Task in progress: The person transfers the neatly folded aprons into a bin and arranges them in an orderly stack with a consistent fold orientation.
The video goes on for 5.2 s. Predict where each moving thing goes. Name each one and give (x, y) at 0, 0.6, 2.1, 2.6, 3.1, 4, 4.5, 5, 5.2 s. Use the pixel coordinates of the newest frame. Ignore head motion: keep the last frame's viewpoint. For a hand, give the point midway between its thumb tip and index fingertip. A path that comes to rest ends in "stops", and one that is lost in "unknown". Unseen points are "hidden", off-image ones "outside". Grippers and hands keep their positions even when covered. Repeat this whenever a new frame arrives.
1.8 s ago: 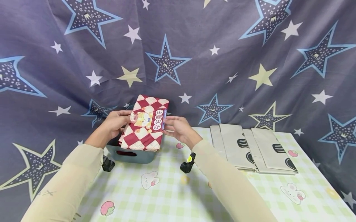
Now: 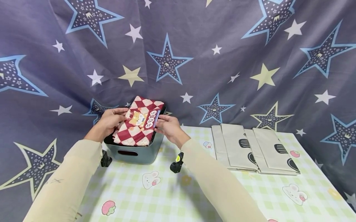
red and cream checkered folded apron: (140, 121) (143, 134) stops
left hand: (125, 113) (122, 112) (153, 119) (165, 121) (175, 122) (184, 125) (190, 127) (191, 130) (193, 131)
right hand: (153, 119) (155, 120) (176, 122) (188, 123) (202, 123) (223, 124) (234, 125) (245, 127) (247, 128)

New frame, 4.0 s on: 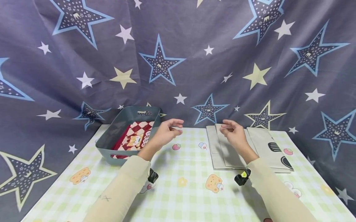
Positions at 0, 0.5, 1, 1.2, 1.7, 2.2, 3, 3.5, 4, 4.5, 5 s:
cream folded apron with utensil print: (226, 149) (226, 149) (226, 149) (226, 149) (226, 149) (226, 149) (226, 149) (226, 149) (235, 145) stops
left hand: (179, 127) (184, 128) (186, 131) (187, 132) (192, 135) (195, 139) (204, 145) (207, 146) stops
right hand: (217, 124) (228, 125) (239, 127) (241, 128) (239, 131) (239, 135) (240, 142) (240, 143) (238, 143) (235, 144) (233, 144)

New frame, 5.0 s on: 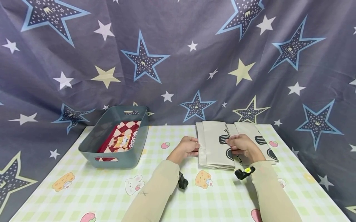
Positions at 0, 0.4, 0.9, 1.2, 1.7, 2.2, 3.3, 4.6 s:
cream folded apron with utensil print: (215, 144) (214, 143) (213, 143) (213, 143) (213, 142) (212, 140) (211, 135) (206, 131)
left hand: (196, 143) (195, 142) (193, 141) (195, 141) (194, 141) (193, 139) (192, 134) (187, 130)
right hand: (221, 141) (220, 139) (218, 139) (218, 138) (218, 138) (218, 136) (218, 131) (214, 126)

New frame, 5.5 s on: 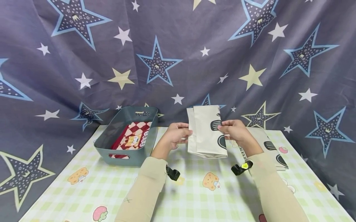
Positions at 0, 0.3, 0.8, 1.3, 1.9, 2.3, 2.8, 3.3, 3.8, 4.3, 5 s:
cream folded apron with utensil print: (206, 130) (203, 130) (197, 129) (190, 129) (181, 129) (174, 129) (169, 129) (163, 128) (152, 125) (141, 125) (131, 123)
left hand: (187, 128) (184, 127) (178, 126) (172, 126) (163, 125) (156, 125) (150, 125) (144, 125) (134, 124) (124, 123) (116, 120)
right hand: (214, 126) (211, 125) (205, 124) (199, 125) (190, 125) (184, 125) (179, 124) (173, 123) (164, 121) (155, 121) (146, 120)

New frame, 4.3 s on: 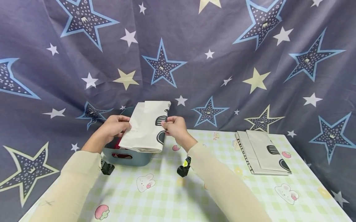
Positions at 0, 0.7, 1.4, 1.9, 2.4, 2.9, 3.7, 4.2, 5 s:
cream folded apron with utensil print: (146, 125) (136, 123) (134, 129) (141, 133) stops
left hand: (128, 123) (120, 120) (113, 118) (115, 119) (119, 120) (128, 120) (142, 123) (152, 125) (165, 126)
right hand: (159, 121) (149, 120) (150, 120) (151, 122) (157, 121) (167, 122) (180, 123) (189, 123) (204, 126)

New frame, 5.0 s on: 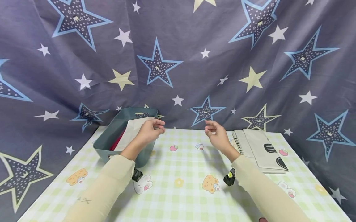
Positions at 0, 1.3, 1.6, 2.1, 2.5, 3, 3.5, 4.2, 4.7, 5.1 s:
left hand: (161, 127) (181, 134) (186, 135) (195, 139) (201, 143) (208, 145) (217, 147) (222, 148) stops
right hand: (201, 126) (222, 129) (230, 130) (246, 133) (256, 135) (265, 138) (272, 145) (269, 149) (268, 149) (266, 148)

